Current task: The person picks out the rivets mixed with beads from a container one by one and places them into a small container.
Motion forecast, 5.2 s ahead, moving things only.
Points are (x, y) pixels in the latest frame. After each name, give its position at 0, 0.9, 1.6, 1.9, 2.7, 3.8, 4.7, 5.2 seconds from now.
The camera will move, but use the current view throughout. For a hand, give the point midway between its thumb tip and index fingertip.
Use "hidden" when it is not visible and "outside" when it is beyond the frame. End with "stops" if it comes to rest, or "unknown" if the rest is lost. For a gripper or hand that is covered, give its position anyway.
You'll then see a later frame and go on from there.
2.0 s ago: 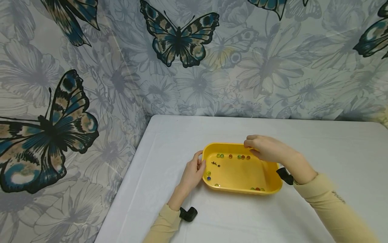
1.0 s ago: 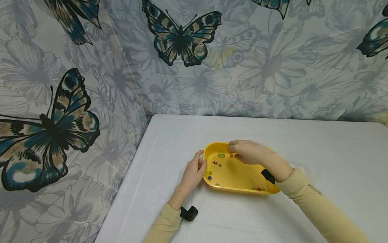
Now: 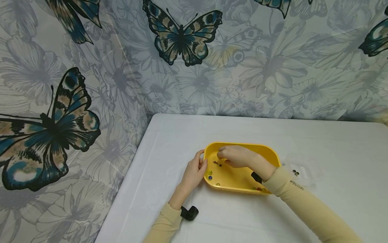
right hand: (228, 163) (224, 165) (224, 167) (224, 167) (225, 168) (231, 163) (243, 160) (247, 160)

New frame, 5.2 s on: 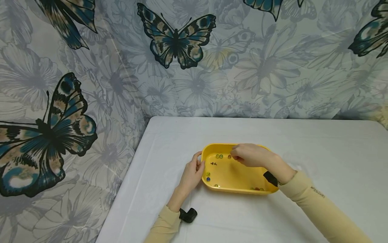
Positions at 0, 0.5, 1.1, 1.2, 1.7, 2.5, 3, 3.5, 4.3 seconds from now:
right hand: (244, 161) (250, 160) (258, 161) (259, 161) (267, 161) (280, 161) (291, 162) (300, 163) (303, 165)

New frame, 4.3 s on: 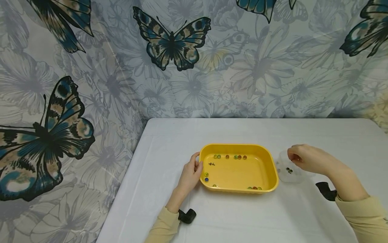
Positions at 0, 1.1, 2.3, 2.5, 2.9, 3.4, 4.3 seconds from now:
right hand: (299, 163) (286, 159) (261, 158) (256, 158) (248, 160) (241, 161) (224, 164)

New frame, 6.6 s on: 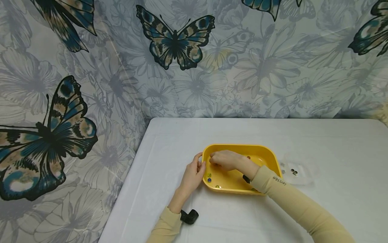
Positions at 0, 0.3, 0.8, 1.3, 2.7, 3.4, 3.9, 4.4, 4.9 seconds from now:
right hand: (220, 167) (220, 167) (222, 167) (223, 168) (234, 164) (245, 160) (253, 160) (262, 160) (271, 160)

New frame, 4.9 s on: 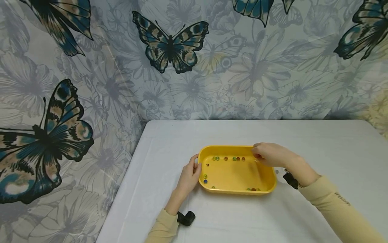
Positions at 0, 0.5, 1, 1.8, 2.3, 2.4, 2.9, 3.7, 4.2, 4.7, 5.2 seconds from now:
right hand: (264, 160) (270, 160) (278, 160) (290, 163) (295, 164) (295, 164) (296, 165) (292, 161) (284, 158) (273, 157) (264, 156)

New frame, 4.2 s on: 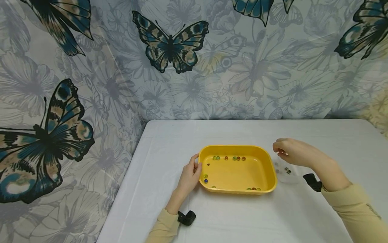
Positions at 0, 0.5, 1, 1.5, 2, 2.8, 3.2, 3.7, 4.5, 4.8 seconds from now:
right hand: (284, 157) (274, 156) (264, 156) (253, 157) (241, 159) (225, 162) (221, 163) (215, 165) (212, 166) (211, 167)

